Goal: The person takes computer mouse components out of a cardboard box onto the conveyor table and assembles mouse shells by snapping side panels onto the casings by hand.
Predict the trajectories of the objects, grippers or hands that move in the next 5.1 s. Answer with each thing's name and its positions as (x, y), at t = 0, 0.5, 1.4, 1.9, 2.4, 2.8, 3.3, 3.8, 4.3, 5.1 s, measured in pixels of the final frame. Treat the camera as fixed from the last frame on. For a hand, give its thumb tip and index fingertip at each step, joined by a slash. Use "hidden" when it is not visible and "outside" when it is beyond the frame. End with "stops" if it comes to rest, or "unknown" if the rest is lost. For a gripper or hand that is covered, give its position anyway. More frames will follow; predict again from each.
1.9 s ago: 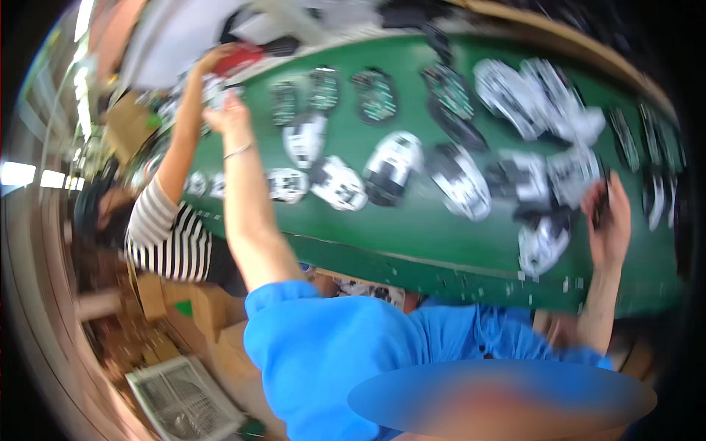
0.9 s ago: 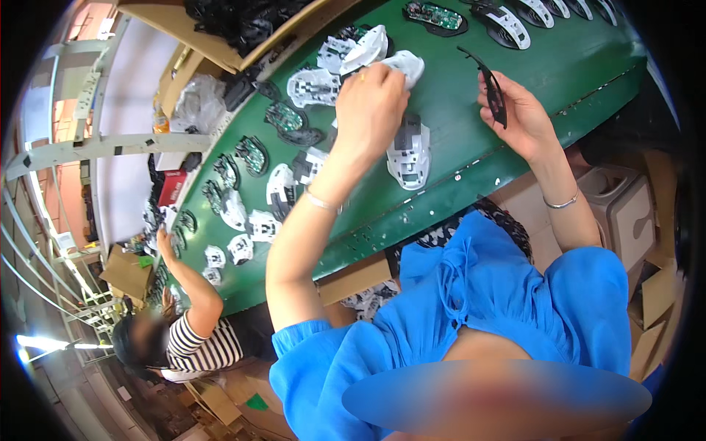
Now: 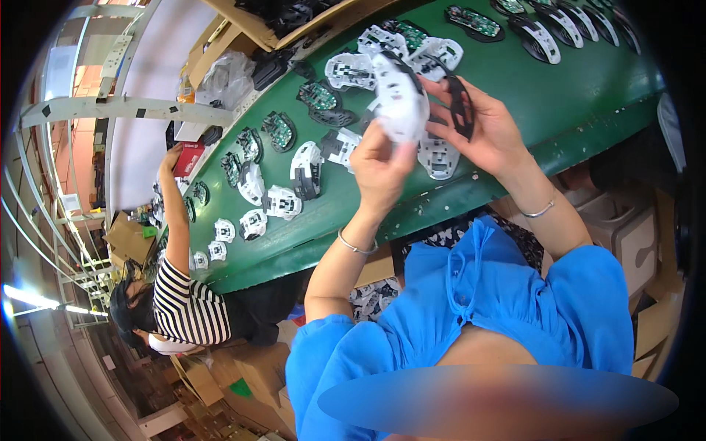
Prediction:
black mouse side panel: (460, 105) (444, 109) (462, 116) (485, 85) (531, 106) (504, 103) (469, 107) (454, 111) (419, 117) (358, 156)
white and black mouse casing: (399, 97) (355, 107) hidden hidden hidden hidden hidden hidden hidden hidden
white and black mouse casing: (438, 57) (438, 57) (438, 57) (438, 57) (459, 54) (463, 113) (426, 108) (414, 150) (382, 163) (357, 153)
left hand: (409, 137)/(410, 126) (337, 141)/(352, 133) (160, 197)/(170, 195) (299, 113)/(294, 96) (453, 71)/(454, 60) (441, 132)/(448, 123) (419, 136)/(395, 113) (415, 185)/(395, 161) (362, 140)/(395, 127) (328, 143)/(371, 125)
right hand: (463, 79)/(446, 81) (445, 81)/(414, 83) (467, 97)/(465, 100) (503, 70)/(486, 67) (537, 97)/(529, 90) (505, 92)/(490, 90) (469, 83)/(450, 82) (454, 89)/(436, 105) (422, 90)/(403, 100) (373, 146)/(376, 130)

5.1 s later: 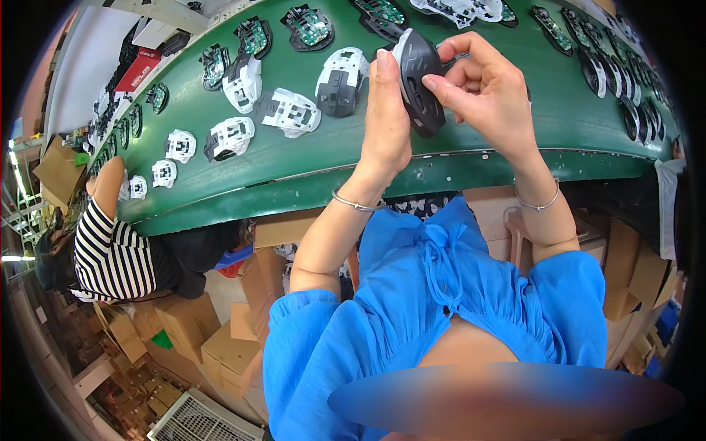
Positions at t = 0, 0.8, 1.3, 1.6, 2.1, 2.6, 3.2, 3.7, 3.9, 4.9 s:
black mouse side panel: (422, 83) (456, 125) (439, 145) (439, 139) (443, 155) (572, 82) (583, 95) stops
white and black mouse casing: (410, 79) (432, 105) (431, 126) (431, 127) (436, 139) (580, 82) (590, 95) stops
white and black mouse casing: (446, 7) (446, 7) (446, 7) (446, 7) (446, 7) (446, 7) (446, 7) (446, 7) (446, 7) (477, 65)
black mouse side panel: (384, 29) (384, 29) (384, 29) (384, 29) (384, 29) (384, 29) (384, 29) (384, 29) (384, 29) (423, 39)
white and black mouse casing: (483, 7) (483, 7) (483, 7) (483, 7) (483, 7) (483, 7) (483, 7) (483, 7) (483, 7) (509, 45)
white and black mouse casing: (490, 123) (490, 123) (490, 123) (490, 123) (490, 123) (490, 123) (530, 105) (386, 96) (329, 97) (332, 82)
black mouse side panel: (478, 89) (478, 89) (478, 89) (478, 89) (478, 89) (478, 89) (513, 89) (356, 101) (304, 101) hidden
white and black mouse casing: (392, 68) (392, 68) (392, 68) (392, 68) (392, 68) (403, 64) (384, 75) (264, 107) (262, 97) (266, 93)
white and black mouse casing: (456, 56) (456, 56) (456, 56) (456, 56) (456, 56) (487, 59) (443, 94) (307, 142) (254, 121) hidden
white and black mouse casing: (342, 82) (342, 82) (342, 82) (342, 82) (342, 82) (342, 82) (336, 77) (254, 82) (265, 67) (281, 53)
left hand: (370, 55)/(422, 58) (443, 143)/(414, 71) (411, 160)/(412, 110) (409, 158)/(408, 110) (412, 166)/(425, 118) (488, 82)/(465, 41) (425, 121)/(421, 76) (288, 168)/(279, 125) (242, 145)/(225, 106) (395, 28)/(409, 21)
right hand: (430, 80)/(437, 64) (461, 112)/(457, 100) (465, 127)/(474, 101) (443, 144)/(437, 103) (448, 168)/(445, 113) (567, 82)/(594, 73) (498, 106)/(520, 78) (383, 125)/(361, 92) (319, 119)/(296, 89) (487, 86)/(498, 50)

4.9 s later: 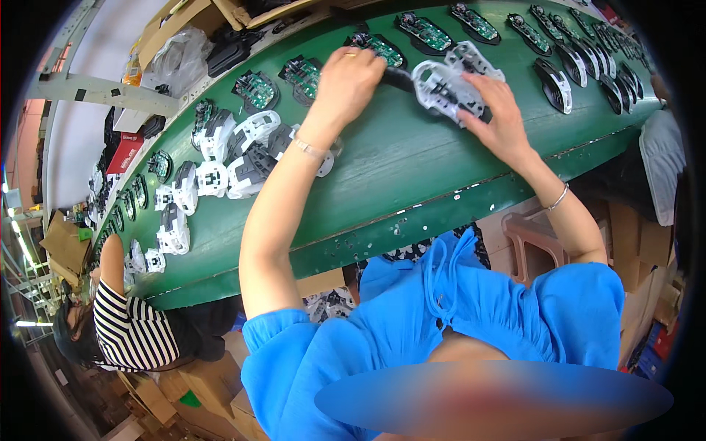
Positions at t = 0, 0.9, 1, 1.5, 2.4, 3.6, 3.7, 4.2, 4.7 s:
white and black mouse casing: (450, 93) (384, 129) (384, 129) (384, 129) (447, 150) (351, 133) (346, 135) (339, 139) (376, 183)
black mouse side panel: (395, 77) (470, 95) (473, 105) (478, 96) (457, 68) (361, 135) (357, 136) (358, 135) (400, 200)
white and black mouse casing: (475, 64) (382, 84) (393, 81) (389, 71) (394, 84) stops
left hand: (367, 74)/(379, 64) (354, 82)/(361, 56) (390, 96)/(397, 64) (370, 72)/(371, 48) (449, 181)/(445, 137) (303, 107)/(363, 96) (301, 112)/(361, 99) (382, 151)/(341, 105) (398, 217)/(370, 139)
right hand: (463, 112)/(466, 74) (482, 100)/(476, 97) (485, 109)/(483, 100) (486, 105)/(497, 112) (451, 64)/(465, 68) (380, 113)/(385, 77) (378, 117)/(384, 87) (386, 137)/(392, 102) (409, 172)/(411, 168)

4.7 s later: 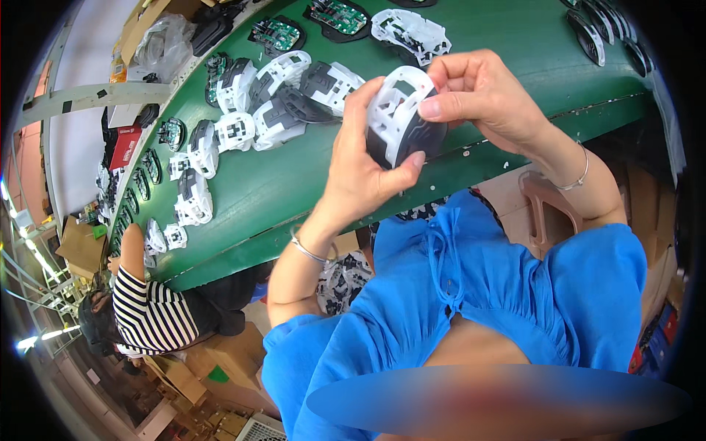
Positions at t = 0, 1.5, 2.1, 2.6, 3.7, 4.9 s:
white and black mouse casing: (397, 116) (557, 18) (559, 27) stops
black mouse side panel: (422, 135) (548, 21) (555, 30) stops
white and black mouse casing: (410, 35) (420, 37) (339, 86) (281, 78) (437, 150) (403, 105)
black mouse side panel: hidden hidden hidden outside (441, 67) (477, 88)
left hand: (418, 160)/(382, 82) (402, 71)/(413, 40) (364, 102)/(314, 57) (273, 81)/(286, 68) (399, 140)/(397, 87) (437, 113)/(389, 79)
right hand: (427, 108)/(428, 107) (548, 22)/(574, 10) (371, 92)/(346, 62) outside (448, 61)/(463, 56) (471, 103)/(466, 94)

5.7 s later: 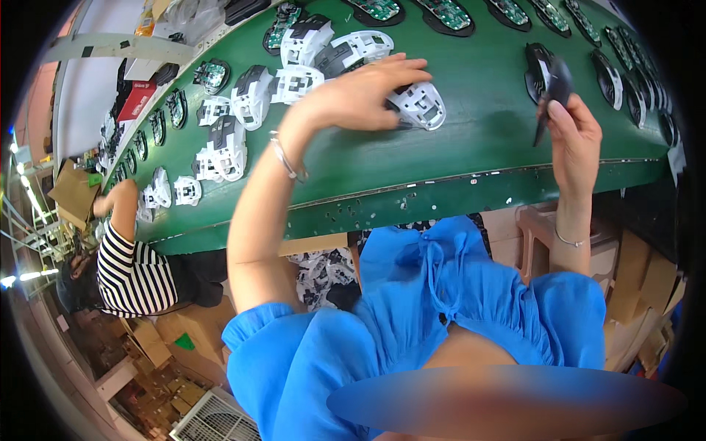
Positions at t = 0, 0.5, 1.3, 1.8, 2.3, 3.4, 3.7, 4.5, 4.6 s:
white and black mouse casing: (414, 105) (439, 53) (431, 115) (404, 124) (407, 169) (465, 171) (510, 95) (516, 96) (516, 96)
black mouse side panel: (555, 94) (534, 81) (465, 122) (428, 123) (432, 191) (454, 176) (497, 97) (503, 99) (503, 99)
black mouse side panel: (450, 29) (450, 29) (450, 29) (450, 29) (450, 29) (450, 29) (450, 29) (438, 106) (443, 109)
white and black mouse casing: (330, 107) (330, 107) (330, 107) (330, 107) (330, 107) (330, 107) (330, 107) (316, 123) (317, 124)
left hand: (382, 111)/(428, 77) (421, 53)/(432, 31) (428, 105)/(441, 87) (441, 132)/(433, 99) (434, 190)/(395, 110) (444, 189)/(444, 139) (411, 129)/(419, 86) (300, 143)/(304, 96) (309, 144)/(313, 96)
right hand: (551, 108)/(546, 99) (521, 94)/(522, 85) (454, 145)/(480, 154) (439, 146)/(471, 154) (452, 172)/(446, 157) (461, 187)/(452, 133) (499, 85)/(526, 66) (463, 101)/(429, 84) (462, 91)/(455, 65)

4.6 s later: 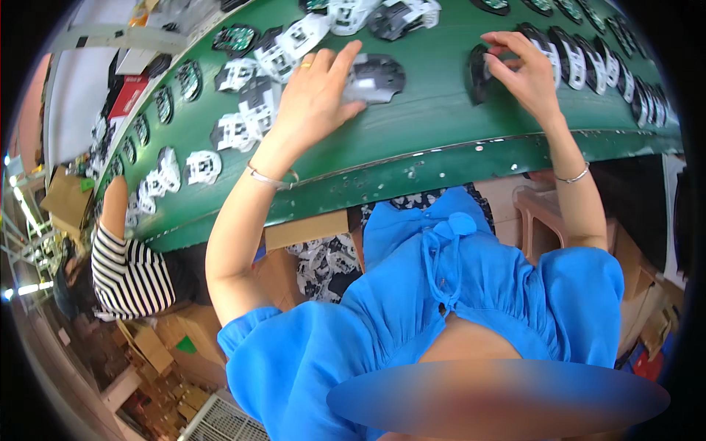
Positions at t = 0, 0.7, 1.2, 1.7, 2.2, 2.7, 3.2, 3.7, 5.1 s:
black mouse side panel: (478, 74) (501, 111) (465, 78) (468, 62) (362, 139) (379, 116) (401, 137) (419, 134) (493, 78)
white and black mouse casing: (368, 78) (363, 73) (375, 96) (345, 111) (365, 136) (368, 102) (387, 113) (411, 122) hidden
white and black mouse casing: (404, 17) (404, 17) (404, 17) (404, 17) (404, 17) (404, 17) (404, 17) hidden (401, 87)
left hand: (352, 102)/(362, 53) (397, 95)/(353, 70) (378, 122)/(372, 80) (341, 119)/(351, 93) (327, 101)/(398, 99) (395, 134)/(332, 78) (403, 147)/(374, 79) (401, 162)/(391, 111) (410, 111)/(394, 64)
right hand: (492, 59)/(486, 38) (505, 101)/(510, 82) (498, 125)/(493, 107) (480, 78)/(477, 59) (426, 141)/(395, 122) (402, 134)/(418, 76) (403, 117)/(413, 105) (429, 144)/(408, 102) (400, 5)/outside

